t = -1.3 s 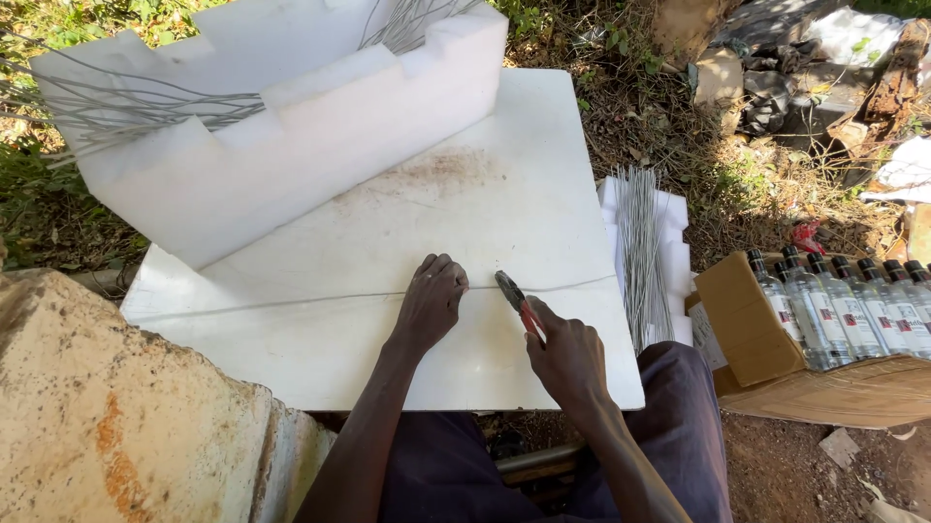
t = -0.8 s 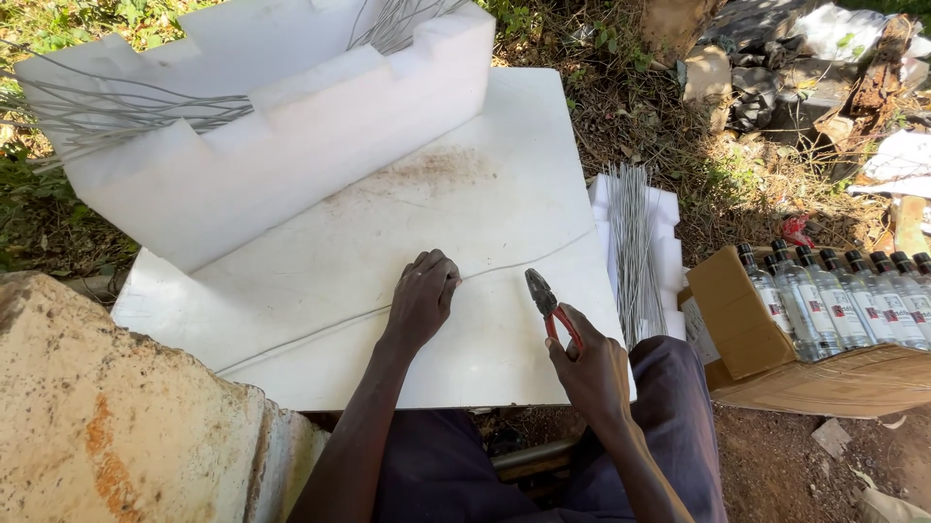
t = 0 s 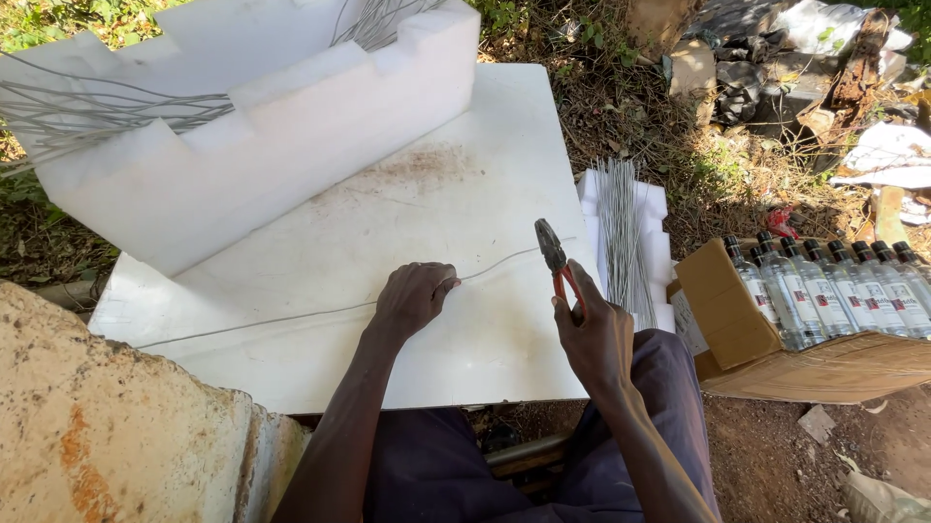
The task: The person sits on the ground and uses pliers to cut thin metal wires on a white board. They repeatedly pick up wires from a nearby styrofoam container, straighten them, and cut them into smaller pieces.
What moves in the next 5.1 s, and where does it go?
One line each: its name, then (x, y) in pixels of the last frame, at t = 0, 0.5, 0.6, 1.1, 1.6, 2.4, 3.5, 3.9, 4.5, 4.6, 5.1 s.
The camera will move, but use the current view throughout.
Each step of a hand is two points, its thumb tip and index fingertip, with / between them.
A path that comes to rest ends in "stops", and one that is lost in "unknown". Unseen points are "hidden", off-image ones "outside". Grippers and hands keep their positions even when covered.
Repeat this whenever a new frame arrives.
red-handled pliers: (560, 269) (552, 279) (555, 274) (561, 257) (556, 264) (550, 292) (523, 292) (528, 294) (522, 303) (526, 310) (545, 319)
long thin metal wire: (358, 305) (358, 306) (356, 308) (340, 303) (348, 303) (372, 299) (380, 299) (375, 300) (378, 301) (377, 303) (368, 300)
left hand: (453, 278)/(443, 294) (454, 279)/(438, 297) (455, 278)/(439, 297) (453, 277)/(435, 295) (455, 278)/(437, 295) (463, 274)/(461, 285) (469, 276)/(463, 285) (439, 286)/(437, 284) (421, 293)/(425, 293) (427, 295)/(428, 289) (428, 282)/(428, 290)
right hand: (559, 304)/(570, 266) (560, 302)/(560, 267) (561, 304)/(563, 269) (565, 288)/(569, 253) (556, 297)/(564, 261) (554, 322)/(562, 287) (527, 323)/(530, 287) (532, 326)/(535, 292) (530, 334)/(530, 298) (534, 344)/(537, 306) (548, 351)/(557, 313)

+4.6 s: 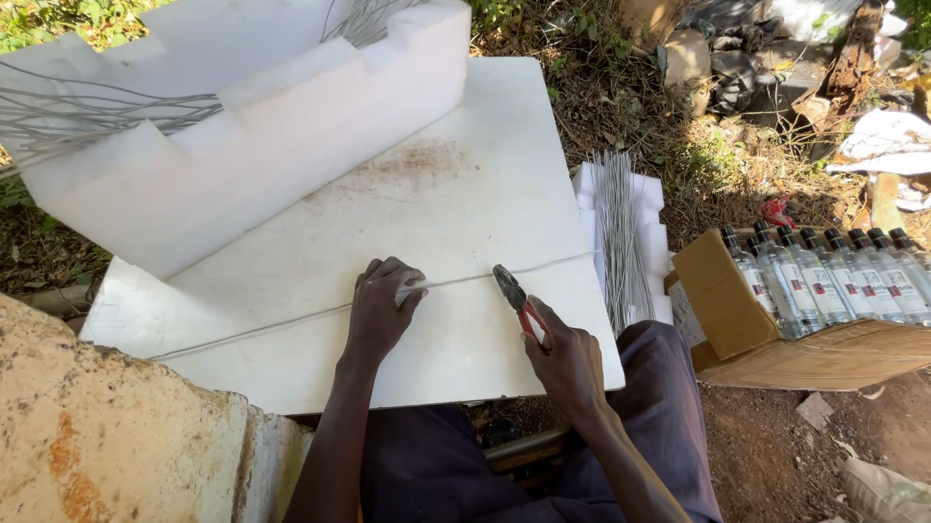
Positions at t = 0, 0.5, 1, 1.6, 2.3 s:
red-handled pliers: (521, 305) (540, 314) (552, 260) (553, 263) (588, 291)
long thin metal wire: (371, 301) (361, 298) (349, 300) (356, 300) (337, 303)
right hand: (529, 339)/(532, 301) (543, 346)/(551, 307) (556, 296)/(559, 260) (555, 296)/(558, 260) (585, 321)/(602, 291)

